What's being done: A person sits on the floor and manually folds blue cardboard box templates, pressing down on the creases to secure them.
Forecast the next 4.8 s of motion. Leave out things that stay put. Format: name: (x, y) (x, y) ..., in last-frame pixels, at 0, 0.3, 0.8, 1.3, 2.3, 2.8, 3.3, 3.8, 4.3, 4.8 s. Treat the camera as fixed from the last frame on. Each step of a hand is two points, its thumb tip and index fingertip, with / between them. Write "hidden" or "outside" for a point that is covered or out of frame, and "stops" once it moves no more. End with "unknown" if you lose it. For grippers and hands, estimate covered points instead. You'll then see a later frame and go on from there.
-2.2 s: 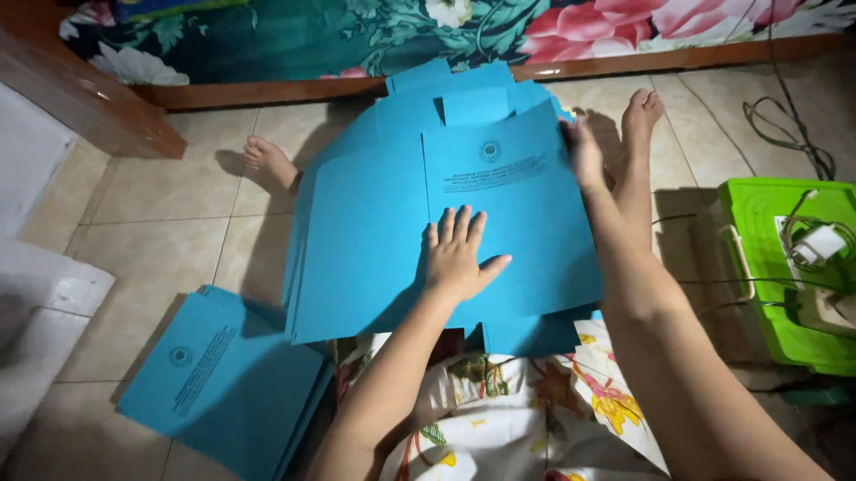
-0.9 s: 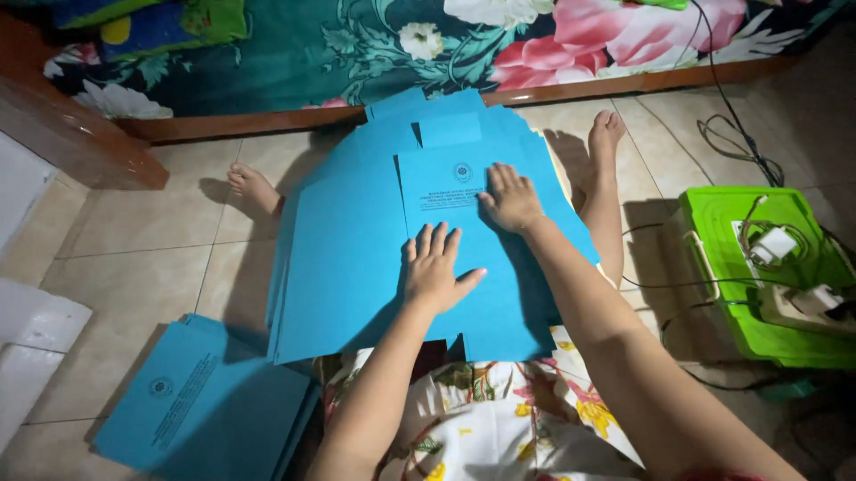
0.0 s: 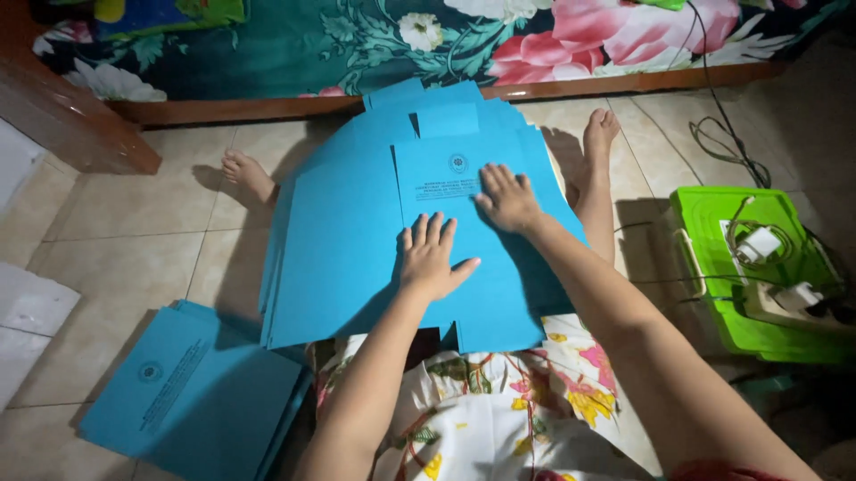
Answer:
left hand: (476, 259)/(451, 221) (475, 257)/(451, 221) (477, 260)/(453, 223) (477, 258)/(453, 221) (464, 272)/(446, 238) (461, 251)/(449, 216) (447, 173)/(425, 150) (455, 183)/(433, 160) (469, 290)/(460, 251) (439, 180)/(413, 158)
right hand: (477, 197)/(486, 171) (475, 172)/(491, 149) (505, 289)/(513, 252) (478, 218)/(485, 189) (485, 240)/(498, 216) stops

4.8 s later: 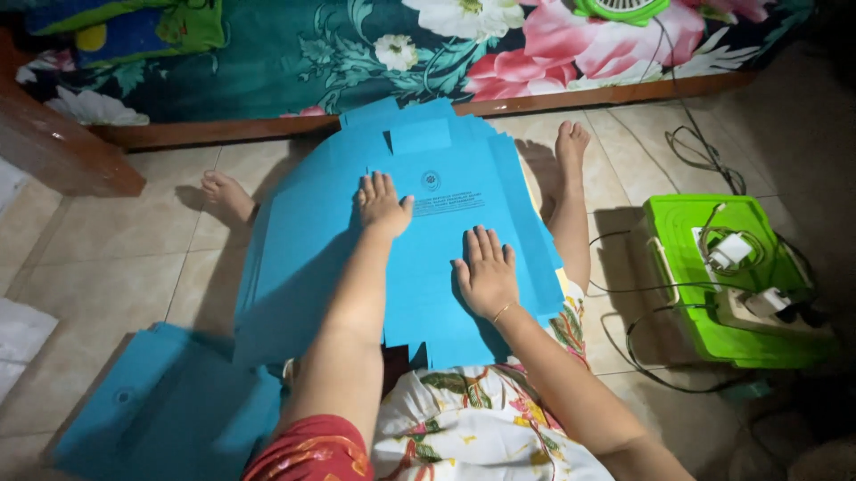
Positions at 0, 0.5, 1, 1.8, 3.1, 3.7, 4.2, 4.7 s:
left hand: (414, 198)/(388, 177) (435, 248)/(416, 219) (446, 320)/(435, 277) (425, 222)/(400, 196) (433, 298)/(412, 261) stops
right hand: (459, 258)/(472, 232) (459, 261)/(472, 233) (459, 260)/(472, 233) (458, 260)/(471, 232) (456, 262)/(470, 233) (444, 181)/(462, 160) (488, 325)/(490, 285) (461, 305)/(466, 266)

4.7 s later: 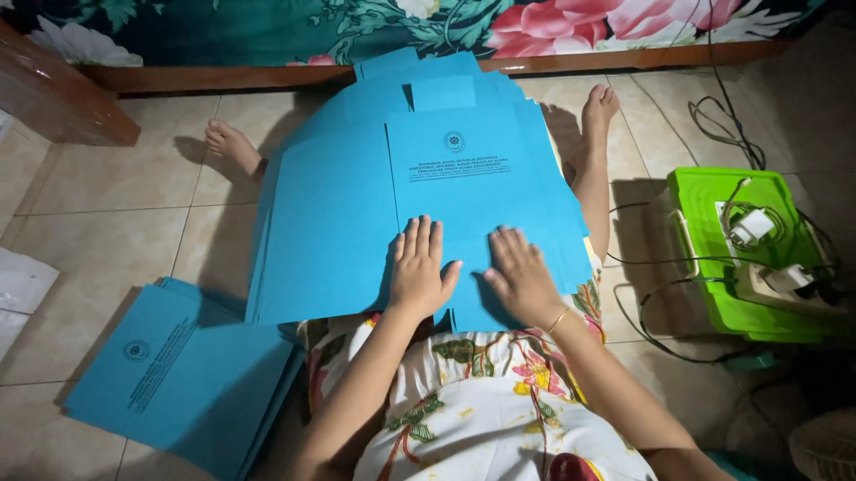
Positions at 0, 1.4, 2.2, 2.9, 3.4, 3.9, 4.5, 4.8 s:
blue cardboard folder template: (465, 211) (447, 214) (168, 390) (179, 355) stops
blue cardboard folder template: (332, 224) (332, 224) (332, 224) (332, 224) (429, 210) (421, 206) (418, 219) (417, 231)
left hand: (459, 262)/(438, 224) (402, 299)/(373, 274) (222, 466)/outside (310, 379)/(264, 343) (425, 316)/(449, 261) (414, 290)/(428, 235) (451, 136)/(424, 111) (452, 139)/(421, 116)
right hand: (485, 270)/(492, 231) (530, 287)/(535, 257) (273, 373)/(260, 361) (460, 290)/(444, 263) (557, 321)/(524, 262) (529, 328)/(510, 254) (500, 230)/(525, 194) (512, 231)/(563, 185)

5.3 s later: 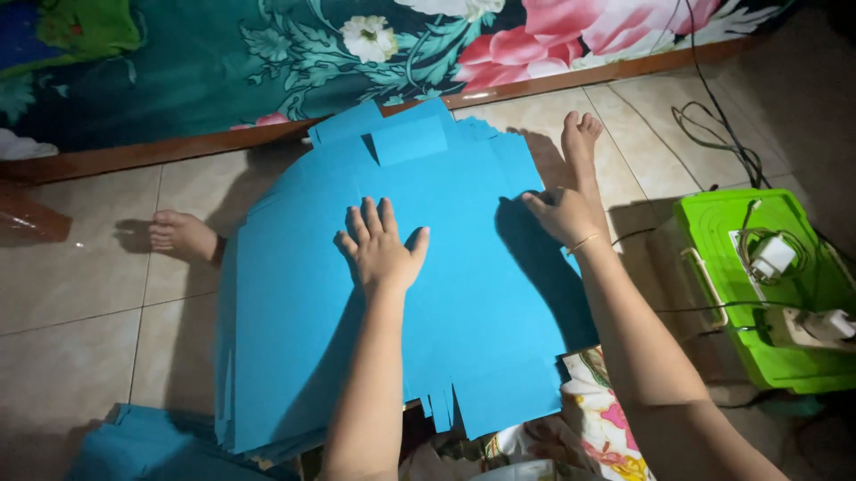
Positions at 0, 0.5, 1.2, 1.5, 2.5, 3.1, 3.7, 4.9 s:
blue cardboard folder template: (401, 294) (390, 300) (392, 299) (386, 289) (408, 345) (411, 354) (406, 357) (400, 385)
left hand: (424, 226)/(385, 202) (421, 229)/(382, 206) (421, 229)/(382, 206) (421, 230)/(381, 206) (445, 430)/(454, 342) (453, 434)/(454, 347) (456, 424)/(451, 346) (439, 384)/(438, 348)
right hand: (524, 199)/(558, 150) (515, 177)/(568, 118) (474, 163)/(485, 167) (446, 144)/(448, 138) (443, 197)/(448, 168) (448, 196)/(449, 175) (449, 199)/(451, 177) (440, 234)/(455, 195)

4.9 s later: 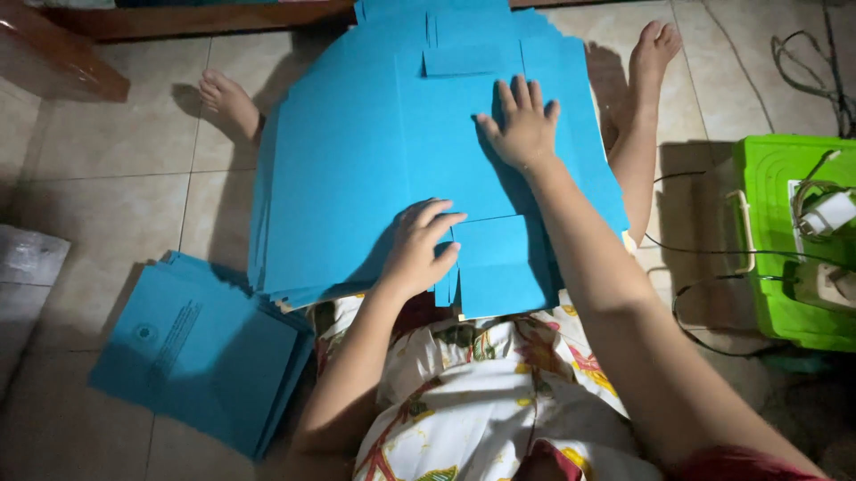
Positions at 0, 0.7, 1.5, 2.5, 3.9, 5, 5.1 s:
blue cardboard folder template: (417, 174) (405, 177) (466, 125) (476, 155) (475, 153) (477, 169) (476, 170)
left hand: (451, 245)/(456, 213) (278, 245)/(242, 248) (457, 188)/(441, 145) (477, 189)/(454, 147) (474, 183)/(453, 143) (477, 198)/(455, 157) (476, 202)/(455, 162)
right hand: (480, 116)/(503, 79) (490, 127)/(499, 106) (581, 88)/(556, 74) (487, 110)/(513, 79) (484, 108)/(499, 72) (499, 263)/(515, 218) (498, 243)/(516, 202)

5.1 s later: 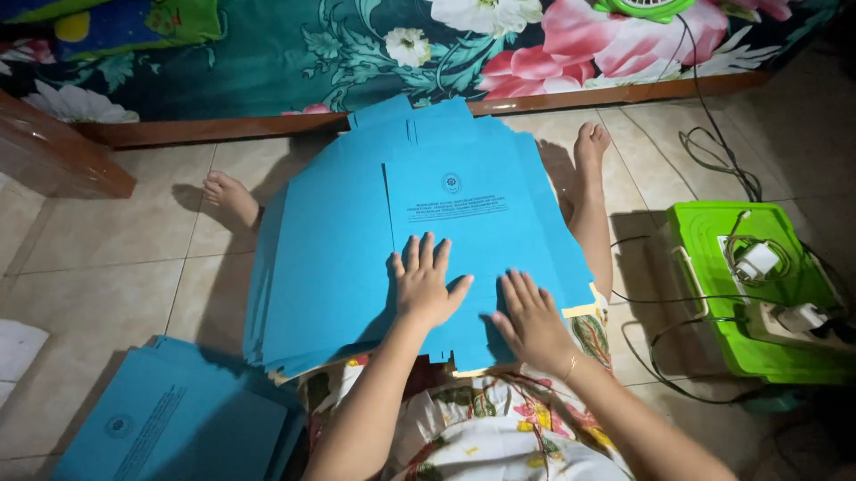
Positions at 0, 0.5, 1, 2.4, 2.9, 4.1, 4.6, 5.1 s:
left hand: (468, 277)/(445, 243) (469, 274)/(445, 241) (467, 277)/(442, 242) (437, 193)/(415, 170) (465, 331)/(455, 288) (455, 203)/(434, 176) (444, 315)/(423, 276) (463, 246)/(440, 213)
right hand: (491, 313)/(502, 274) (445, 179)/(457, 153) (488, 262)/(500, 230) (480, 236)/(498, 212) stops

